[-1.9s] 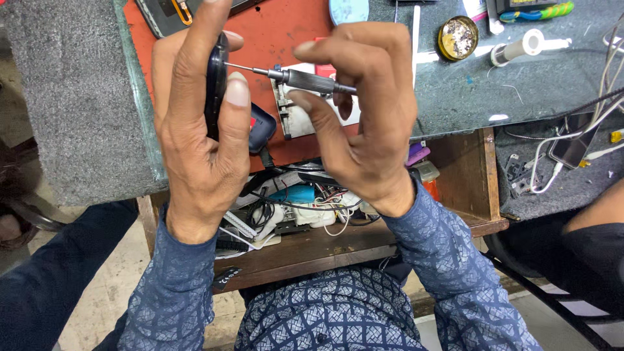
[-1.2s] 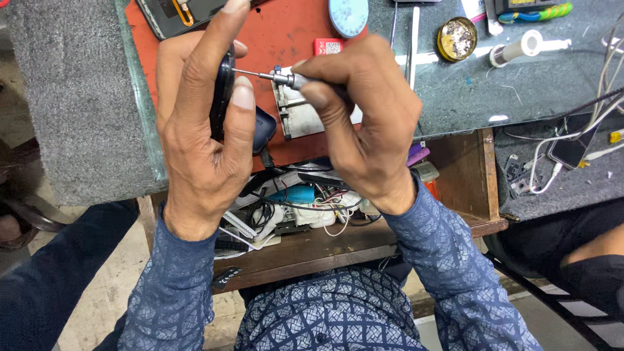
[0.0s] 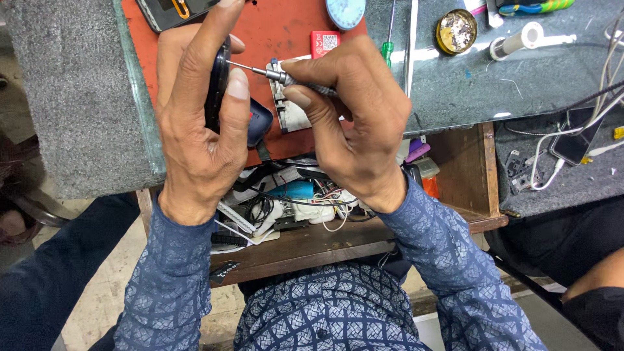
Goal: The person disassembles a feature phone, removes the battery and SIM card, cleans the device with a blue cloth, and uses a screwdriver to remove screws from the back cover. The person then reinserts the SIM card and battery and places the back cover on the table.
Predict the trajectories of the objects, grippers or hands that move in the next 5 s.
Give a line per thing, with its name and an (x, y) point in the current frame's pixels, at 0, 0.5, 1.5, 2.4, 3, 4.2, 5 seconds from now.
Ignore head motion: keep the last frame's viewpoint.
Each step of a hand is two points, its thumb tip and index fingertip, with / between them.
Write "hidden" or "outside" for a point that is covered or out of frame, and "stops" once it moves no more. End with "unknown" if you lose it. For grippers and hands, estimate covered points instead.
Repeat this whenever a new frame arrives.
black feature phone: (217, 84) (91, 60) (118, 71) (160, 78) (157, 68) (192, 81) (207, 88)
silver precision screwdriver: (293, 80) (278, 97) (283, 101) (286, 73) (291, 75) (290, 63) (294, 69)
left hand: (232, 79)/(226, 35) (118, 59)/(114, 38) (149, 61)/(153, 54) (217, 81)/(195, 28) (235, 72)/(190, 39) (228, 68)/(206, 15) (221, 78)/(204, 33)
right hand: (287, 83)/(294, 67) (274, 103)/(266, 89) (287, 106)/(276, 97) (286, 77)/(290, 59) (286, 80)/(288, 61) (298, 71)/(297, 54) (296, 71)/(300, 57)

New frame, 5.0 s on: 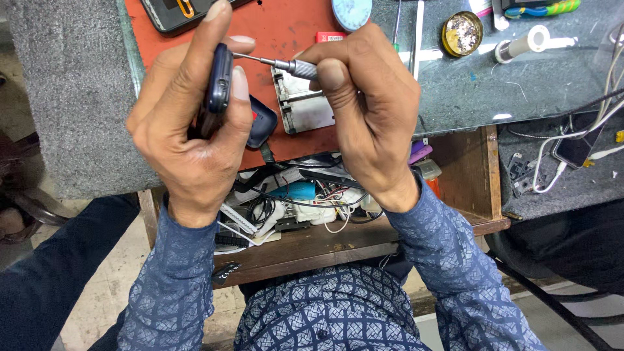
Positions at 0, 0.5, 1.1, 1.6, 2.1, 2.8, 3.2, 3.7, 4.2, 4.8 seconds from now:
black feature phone: (216, 88) (216, 89) (214, 88) (215, 90) (214, 92) (221, 92) (220, 94) (94, 83) (101, 79) (113, 82)
silver precision screwdriver: (303, 69) (301, 74) (300, 73) (299, 73) (297, 74) (301, 77) (299, 76) (281, 118) stops
left hand: (230, 78)/(215, 33) (230, 80)/(220, 32) (231, 79)/(219, 34) (231, 81)/(223, 38) (232, 82)/(223, 37) (236, 86)/(229, 39) (248, 87)/(230, 42) (67, 71)/(98, 54) (115, 53)/(140, 56) (135, 52)/(149, 54)
right hand: (306, 71)/(310, 58) (304, 76)/(310, 61) (299, 77)/(308, 65) (290, 87)/(306, 65) (291, 77)/(298, 62) (287, 80)/(305, 65) (292, 72)/(304, 75) (300, 118)/(275, 111) (284, 121)/(265, 115) (282, 120)/(264, 114)

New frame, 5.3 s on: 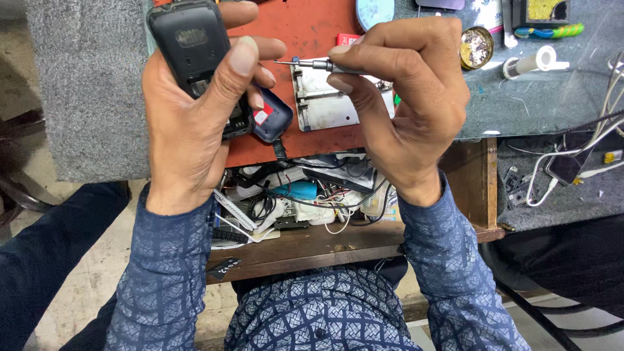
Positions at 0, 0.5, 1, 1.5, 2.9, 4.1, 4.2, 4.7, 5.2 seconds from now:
black feature phone: (201, 66) (208, 62) (200, 64) (195, 72) (188, 76) (189, 76) (184, 74) (189, 75) (192, 76)
silver precision screwdriver: (336, 66) (335, 72) (336, 74) (298, 115) (272, 140) (268, 139) (266, 138) (268, 140) (269, 142)
left hand: (244, 55)/(242, 27) (271, 65)/(250, 22) (282, 70)/(250, 30) (128, 37)/(197, 42) (133, 45)/(191, 49) (138, 64)/(186, 53) (137, 61)/(182, 48) (142, 60)/(187, 47) (143, 54)/(191, 44)
right hand: (332, 69)/(339, 52) (327, 76)/(339, 58) (328, 78)/(339, 60) (310, 115)/(303, 103) (285, 145)/(260, 138) (265, 152)/(265, 125) (268, 146)/(265, 126) (262, 151)/(266, 130) (262, 148)/(265, 129)

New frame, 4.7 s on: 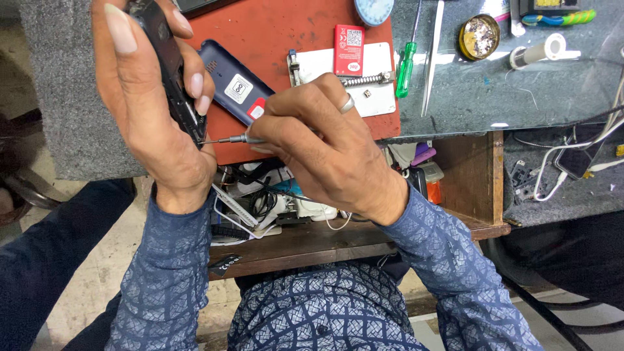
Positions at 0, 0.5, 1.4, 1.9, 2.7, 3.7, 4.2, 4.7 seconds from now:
black feature phone: (172, 72) (175, 73) (177, 73) (173, 79) (127, 63) (193, 74) (184, 72) (148, 70)
silver precision screwdriver: (256, 137) (258, 139) (258, 142) (255, 143) (298, 115) (330, 74) (324, 71) (284, 120)
left hand: (120, 58)/(169, 44) (120, 52)/(173, 40) (123, 61)/(168, 24) (126, 67)/(168, 27) (53, 47)/(112, 24) (266, 72)/(245, 23) (253, 61)/(229, 15) (26, 37)/(132, 14)
right hand: (252, 149)/(254, 127) (251, 146)/(253, 126) (250, 152)/(249, 129) (249, 149)/(250, 133) (311, 118)/(287, 112) (319, 79)/(327, 52) (309, 79)/(324, 55) (289, 128)/(270, 116)

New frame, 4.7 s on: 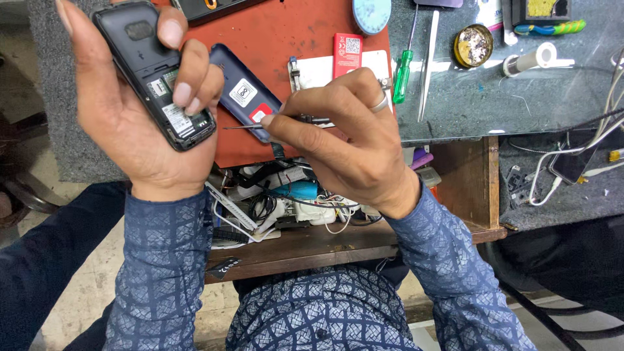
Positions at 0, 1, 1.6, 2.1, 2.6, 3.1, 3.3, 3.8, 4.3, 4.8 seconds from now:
black feature phone: (155, 75) (154, 81) (168, 85) (164, 85) (169, 89) (164, 91) (161, 90) (166, 93) (202, 107) (226, 122)
silver precision screwdriver: (285, 123) (279, 125) (275, 124) (274, 128) (270, 129) (271, 127) (265, 129) (267, 132) (265, 159) (263, 177)
left hand: (42, 43)/(141, 21) (61, 48)/(154, 55) (90, 68)/(167, 33) (81, 72)/(155, 24) (93, 74)/(169, 19) (88, 82)/(150, 15) (89, 80)/(160, 20) (100, 93)/(153, 7) (228, 125)/(233, 14) (265, 154)/(276, 82)
right hand: (290, 131)/(271, 119) (282, 133)/(263, 122) (268, 132)/(266, 106) (266, 139)/(264, 114) (260, 136)/(261, 116) (257, 140)/(260, 115) (259, 138)/(258, 118) (253, 135)/(261, 123) (274, 162)/(249, 146) (267, 179)/(256, 159)

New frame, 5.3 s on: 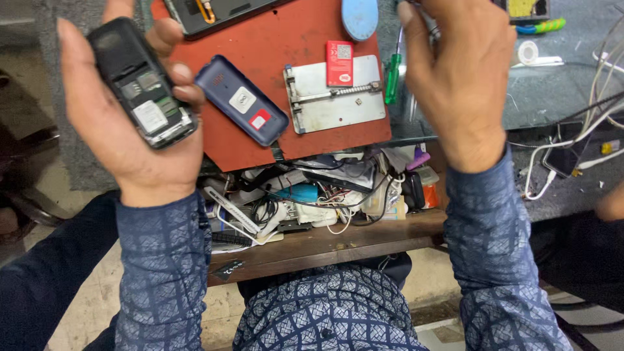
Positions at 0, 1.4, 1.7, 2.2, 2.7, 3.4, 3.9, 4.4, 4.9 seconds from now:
black feature phone: (141, 84) (172, 73) (201, 85) (186, 84) (217, 98) (215, 94) (213, 92) (224, 91) (242, 80)
silver precision screwdriver: (425, 12) (381, 4) (381, 4) (381, 4) (381, 4) hidden hidden hidden hidden
red and white SIM card: (259, 120) (242, 94) (245, 92) (252, 90) (255, 105) (235, 116) (235, 116) (246, 115) (257, 101)
left hand: (58, 47)/(128, 6) (77, 66)/(182, 51) (259, 83)/(235, 39) (245, 76)/(227, 51) (178, 45)/(241, 41) (139, 52)/(229, 41) (135, 57)/(227, 46) (153, 88)/(241, 51) (213, 71)/(237, 33)
right hand: (398, 9)/outside (254, 98)/(264, 83) (274, 92)/(308, 67) (276, 111)/(268, 86) (290, 127)/(259, 111) (273, 143)/(243, 123) (263, 132)/(246, 121) (256, 127)/(290, 77) (267, 106)/(289, 69)

